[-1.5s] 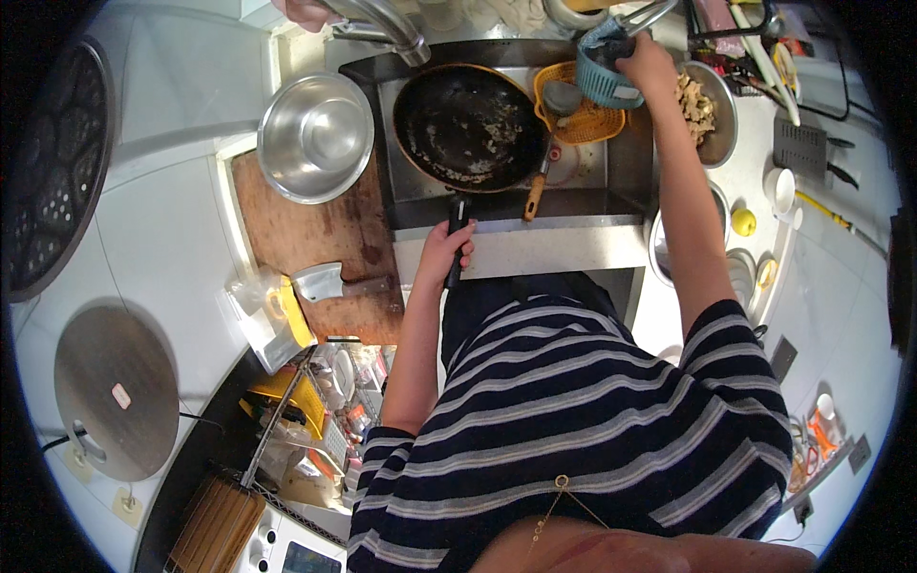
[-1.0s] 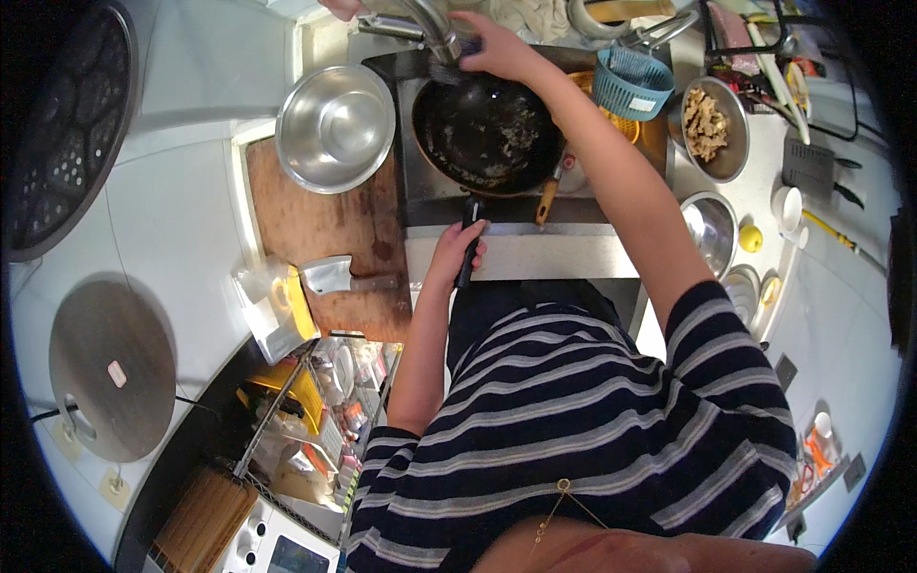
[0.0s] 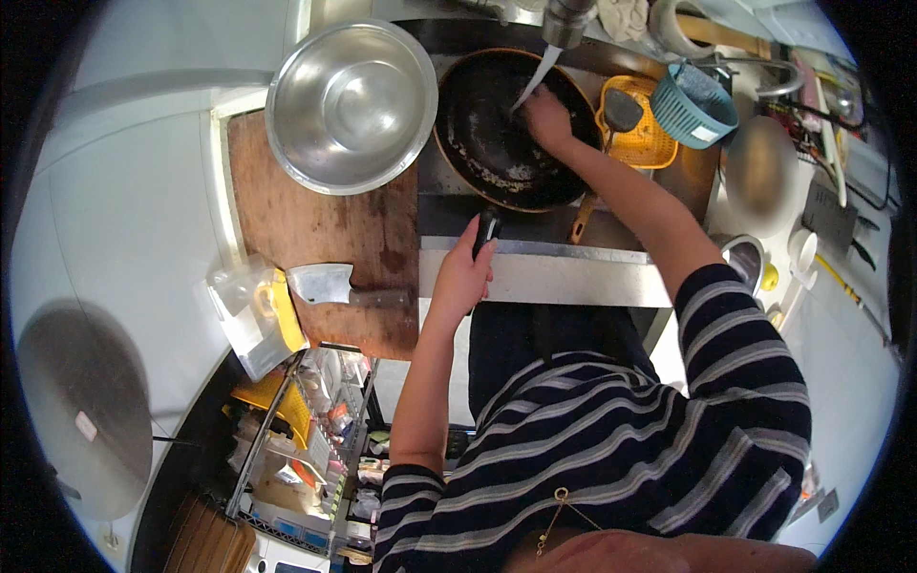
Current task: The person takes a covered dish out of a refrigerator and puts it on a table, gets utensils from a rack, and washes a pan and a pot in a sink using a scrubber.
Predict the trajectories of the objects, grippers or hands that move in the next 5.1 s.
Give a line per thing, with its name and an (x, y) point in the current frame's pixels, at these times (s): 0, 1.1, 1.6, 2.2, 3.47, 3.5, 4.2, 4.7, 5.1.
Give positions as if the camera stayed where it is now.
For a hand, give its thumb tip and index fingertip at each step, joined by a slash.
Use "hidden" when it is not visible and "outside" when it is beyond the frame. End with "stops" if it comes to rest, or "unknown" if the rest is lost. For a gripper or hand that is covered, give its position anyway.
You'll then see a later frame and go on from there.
black wok with black handle: (513, 132) (518, 132) (510, 135) (526, 134) (528, 133) (526, 133) (536, 136) stops
gray steel wool scrubber: (532, 109) (464, 122) (447, 132) (514, 178) (511, 134) (497, 140) (532, 84) (504, 166) (495, 165)
left hand: (495, 245)/(482, 218) (490, 244)/(468, 218) (488, 247)/(462, 227) stops
right hand: (526, 103)/(522, 93) (480, 114)/(471, 102) (458, 125)/(443, 110) (531, 176)/(517, 168) (514, 128)/(509, 113) (503, 137)/(496, 122) (534, 88)/(527, 77) (509, 167)/(507, 152) (503, 166)/(498, 150)

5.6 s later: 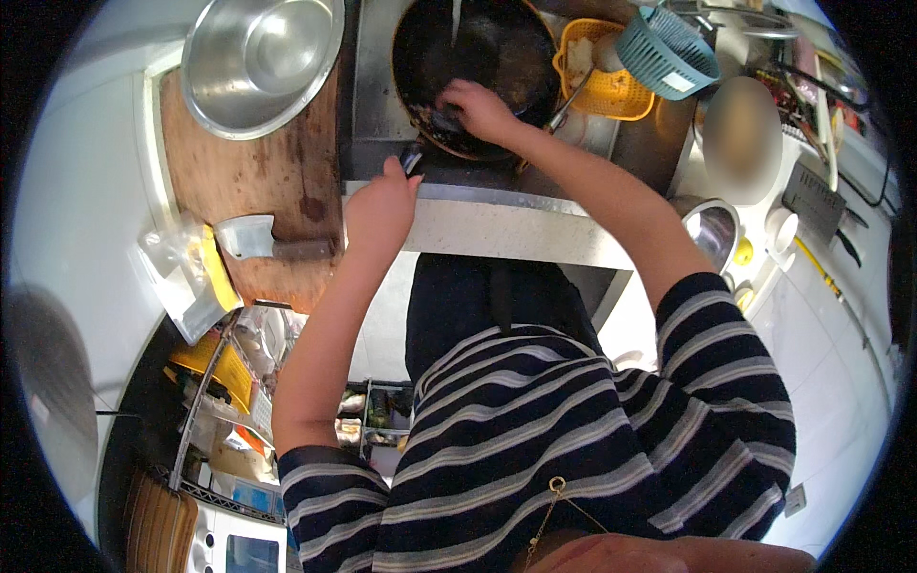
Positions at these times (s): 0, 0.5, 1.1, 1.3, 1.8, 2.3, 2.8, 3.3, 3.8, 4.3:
gray steel wool scrubber: (446, 115) (432, 55) (464, 27) (526, 42) (481, 25) (454, 25) (430, 49) (450, 121) (493, 25) (520, 56)
right hand: (455, 104)/(442, 98) (433, 62)/(432, 46) (460, 15)/(452, 1) (518, 52)/(513, 37) (466, 28)/(475, 19) (447, 19)/(453, 5) (438, 59)/(419, 54) (462, 123)/(460, 110) (481, 14)/(485, 1) (514, 68)/(502, 59)

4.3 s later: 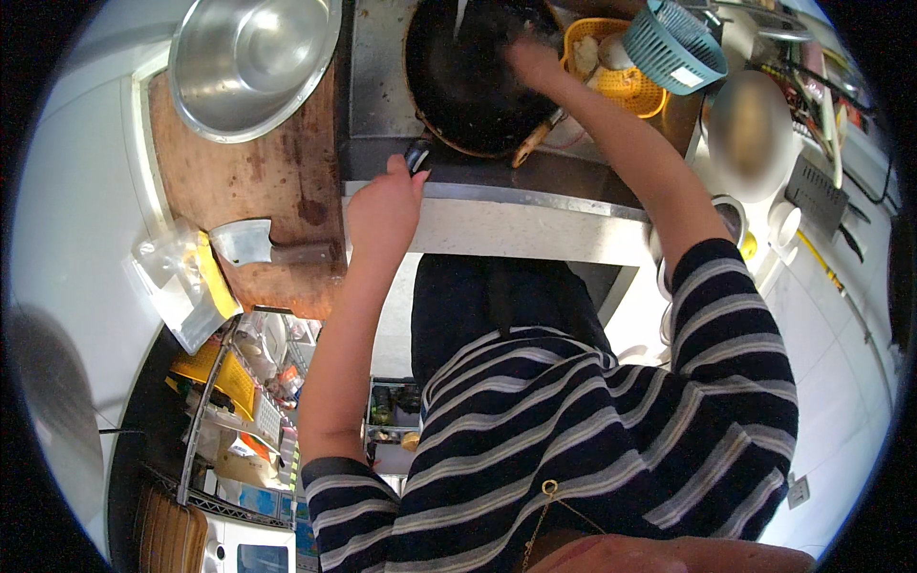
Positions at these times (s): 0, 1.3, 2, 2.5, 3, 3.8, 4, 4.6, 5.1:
gray steel wool scrubber: (516, 50) (419, 82) (501, 31) (442, 111) (497, 32) (439, 63) (487, 54) (515, 49) (510, 34)
right hand: (510, 62)/(497, 53) (442, 69)/(436, 54) (505, 35)/(501, 21) (446, 105)/(447, 96) (499, 26)/(513, 10) (451, 90)/(440, 65) (481, 70)/(484, 41) (495, 72)/(507, 43) (498, 46)/(508, 21)

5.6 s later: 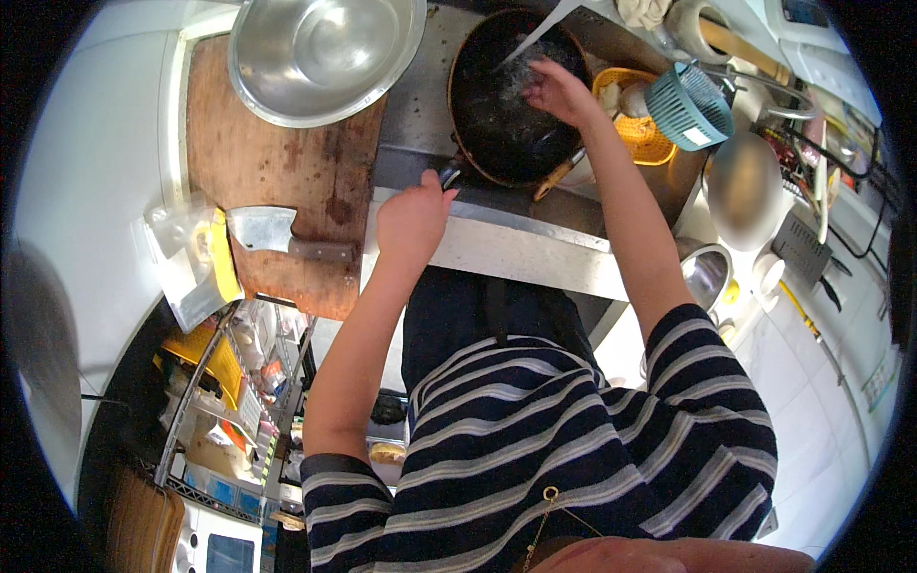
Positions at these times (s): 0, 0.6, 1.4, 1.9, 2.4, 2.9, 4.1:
black wok with black handle: (519, 99) (518, 99) (520, 97) (517, 99) (511, 101) (519, 99) (509, 117)
gray steel wool scrubber: (520, 77) (526, 90) (518, 84) (511, 83) (544, 52) (561, 74) (671, 180)
left hand: (455, 193)/(427, 189) (454, 191)/(427, 190) (454, 191)/(426, 190) (454, 193)/(426, 188) (455, 192)/(427, 187) (458, 193)/(427, 190) (407, 266)/(393, 254)
right hand: (534, 60)/(527, 58) (530, 95)/(537, 73) (538, 84)/(539, 64) (525, 72)/(528, 53) (532, 59)/(550, 39) (560, 83)/(575, 68) (672, 181)/(696, 175)

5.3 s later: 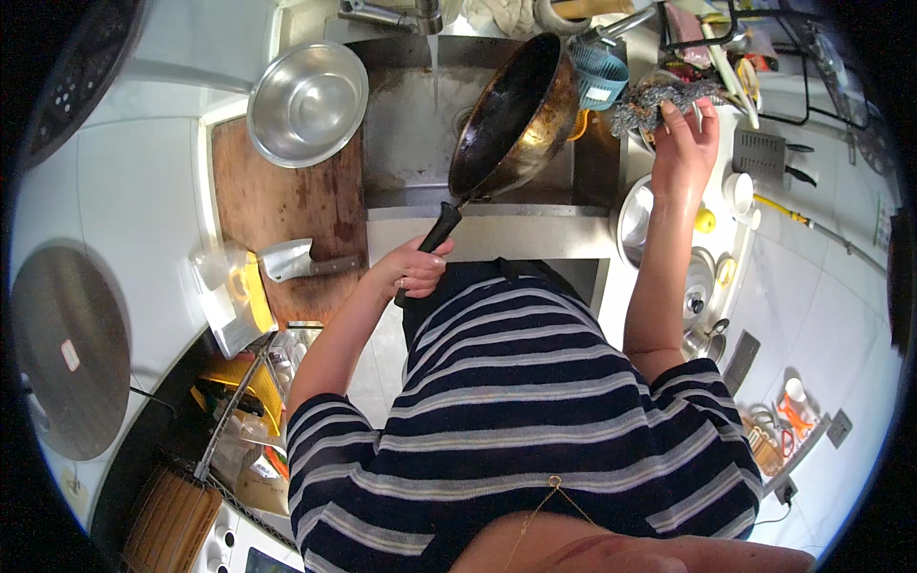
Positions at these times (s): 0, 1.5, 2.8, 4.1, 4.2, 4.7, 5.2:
black wok with black handle: (513, 117) (466, 118) (448, 133) (451, 131) (452, 132) (450, 131) (444, 134)
gray steel wool scrubber: (659, 106) (481, 84) (472, 122) (468, 114) (464, 106) (484, 147) (453, 190)
right hand: (668, 106)/(693, 96) (494, 91)/(483, 78) (489, 138)/(472, 127) (483, 122)/(471, 113) (475, 112)/(464, 101) (494, 149)/(479, 144) (467, 188)/(450, 180)

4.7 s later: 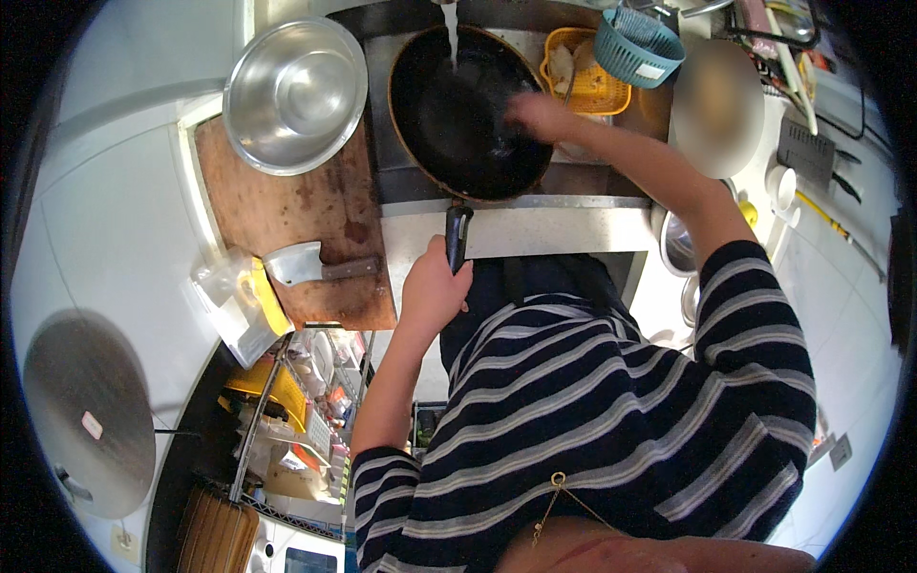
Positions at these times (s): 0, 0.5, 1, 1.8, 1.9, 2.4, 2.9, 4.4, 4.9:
black wok with black handle: (470, 113) (462, 117) (483, 115) (553, 126) (544, 130) (494, 106) (460, 105) (476, 103) (526, 125)
gray steel wool scrubber: (509, 122) (476, 175) (628, 39) hidden hidden hidden hidden hidden hidden
left hand: (470, 264)/(451, 261) (460, 263)/(443, 261) (469, 267)/(454, 260) (482, 301)/(473, 280) (481, 302)/(473, 281) (460, 278)/(447, 258) (446, 269)/(433, 253) (455, 263)/(444, 247) (468, 296)/(459, 278)
right hand: (520, 124)/(502, 119) (491, 172)/(472, 163) (637, 51)/(630, 26) (613, 52)/(626, 30) (606, 56)/(618, 36) (462, 46)/(450, 45) (456, 97)/(448, 98) (561, 59)/(560, 48) (615, 74)/(617, 68)

